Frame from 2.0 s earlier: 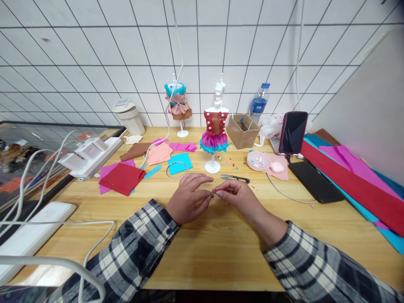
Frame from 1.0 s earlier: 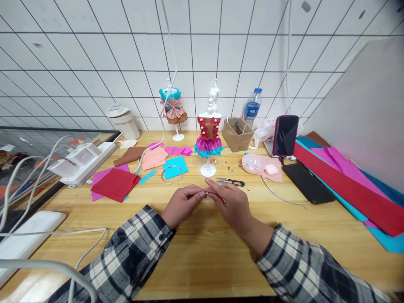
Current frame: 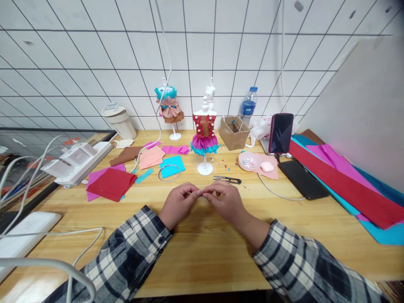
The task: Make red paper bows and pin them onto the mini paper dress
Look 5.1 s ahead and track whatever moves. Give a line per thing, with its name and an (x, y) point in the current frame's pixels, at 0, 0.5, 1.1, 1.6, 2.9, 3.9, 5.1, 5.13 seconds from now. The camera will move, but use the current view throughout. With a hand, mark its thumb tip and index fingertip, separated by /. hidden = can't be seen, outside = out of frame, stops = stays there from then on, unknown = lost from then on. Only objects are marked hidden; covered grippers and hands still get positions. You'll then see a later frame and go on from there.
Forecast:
mini mannequin in red, magenta and blue paper dress: (205, 141) (205, 141) (205, 141) (205, 141) (213, 144) (214, 146) stops
tiny red paper bow with pearl pin: (201, 192) (204, 193) (203, 191) (204, 187) (236, 133) (225, 138) stops
left hand: (202, 191)/(202, 197) (205, 195)/(204, 199) (203, 192)/(204, 195) (197, 182)/(201, 185) (208, 170)/(207, 178) stops
right hand: (204, 193)/(204, 194) (206, 193)/(204, 190) (204, 193)/(204, 193) (210, 189)/(210, 189) (237, 136)/(237, 135) (230, 140)/(227, 140) stops

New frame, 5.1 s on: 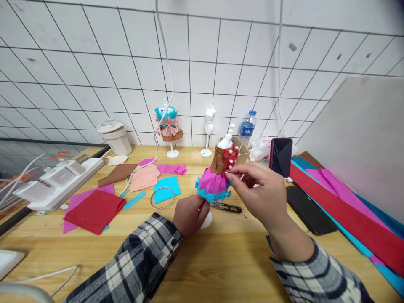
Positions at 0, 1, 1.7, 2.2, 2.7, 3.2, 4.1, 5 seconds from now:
mini mannequin in red, magenta and blue paper dress: (216, 178) (213, 178) (188, 160) (189, 132) stops
bare white mini mannequin: (209, 128) (209, 128) (209, 128) (209, 128) (209, 128) (209, 128) (209, 128) (215, 160)
left hand: (207, 201)/(204, 209) (208, 202)/(208, 211) (194, 180)/(198, 182) (194, 150)/(192, 148) (191, 148)/(190, 150) (187, 157)/(184, 146) (196, 223)/(201, 202) (194, 224)/(200, 205)
right hand: (231, 176)/(229, 175) (230, 179)/(223, 169) (222, 217)/(213, 212) (221, 217)/(210, 212) (220, 217)/(210, 212) (222, 220)/(210, 217) (206, 157)/(211, 146) (208, 172)/(208, 176)

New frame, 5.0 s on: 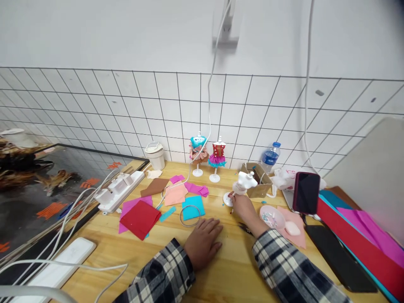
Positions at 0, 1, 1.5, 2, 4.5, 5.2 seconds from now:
bare white mini mannequin: (240, 187) (227, 184) stops
pink earbud case: (292, 228) (292, 228) (292, 228) (293, 226) (219, 237) (223, 238)
right hand: (232, 196)/(231, 199) (229, 213)/(230, 197) unknown

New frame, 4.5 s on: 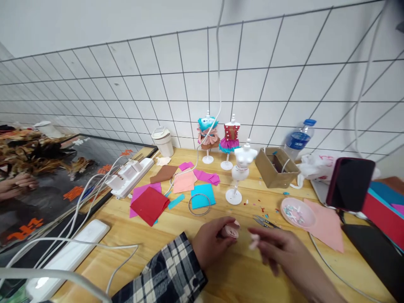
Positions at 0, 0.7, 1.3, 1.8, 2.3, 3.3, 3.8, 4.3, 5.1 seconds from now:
pink earbud case: (230, 231) (235, 232) (230, 232) (325, 215) (322, 210) (327, 212) stops
red crepe paper sheet: (150, 205) (150, 205) (150, 205) (150, 205) (150, 205) (152, 198) (149, 196) (169, 196) (238, 229)
left hand: (234, 242)/(234, 222) (238, 242)/(238, 224) (238, 237)/(228, 227) (202, 219)/(201, 208) (196, 212)/(197, 212) (155, 202)/(152, 201) (156, 206)/(150, 204) (162, 207)/(164, 196) (228, 222)/(227, 222)

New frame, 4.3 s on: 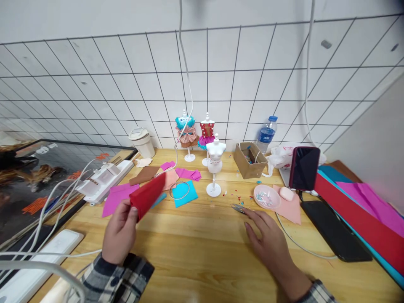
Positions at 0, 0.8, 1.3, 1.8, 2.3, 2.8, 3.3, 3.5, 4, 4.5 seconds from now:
red crepe paper sheet: (147, 194) (214, 216) (221, 223) (221, 219) (217, 230) (221, 238) (202, 242) (199, 244) (199, 247) (206, 248)
black thread snips: (242, 210) (242, 210) (242, 210) (242, 210) (242, 210) (242, 210) (246, 210) (248, 218) (240, 237) (240, 220)
left hand: (139, 205)/(142, 195) (205, 212)/(205, 212) (194, 205)/(194, 204) (204, 218)/(218, 213) (208, 230)/(214, 214) (214, 243)/(222, 237) (197, 236)/(208, 219) (199, 236)/(210, 227) (201, 238)/(211, 223) (203, 266)/(214, 247)
right hand: (247, 225)/(244, 209) (226, 233)/(217, 222) (238, 223)/(235, 213) (221, 238)/(223, 219) (229, 228)/(224, 222) (237, 222)/(230, 217) (252, 218)/(247, 207) (258, 222)/(252, 209) (241, 247)/(235, 250) (235, 224)/(232, 233)

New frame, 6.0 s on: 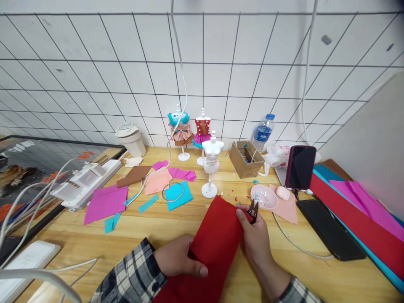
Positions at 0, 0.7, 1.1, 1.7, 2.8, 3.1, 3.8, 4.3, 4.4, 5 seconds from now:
red crepe paper sheet: (211, 250) (197, 247) (199, 249) (198, 255) (198, 252) (197, 252) (198, 256) (195, 269) stops
black thread snips: (253, 211) (230, 247) (228, 240) (229, 244) (225, 246) (226, 245) (224, 245) (223, 246) (223, 246) (225, 249)
left hand: (208, 276)/(217, 261) (197, 235)/(204, 228) (203, 241)/(208, 229) (203, 243)/(207, 231) (203, 243)/(209, 225) (203, 243)/(208, 227) (204, 246)/(211, 227) (204, 246)/(211, 221) (205, 246)/(211, 222) (203, 247)/(206, 212)
right hand: (238, 210)/(238, 208) (228, 232)/(233, 259) (229, 232)/(232, 251) (228, 229)/(232, 255) (226, 233)/(231, 259) (226, 232)/(232, 257) (223, 233)/(233, 255) (224, 234)/(234, 257) stops

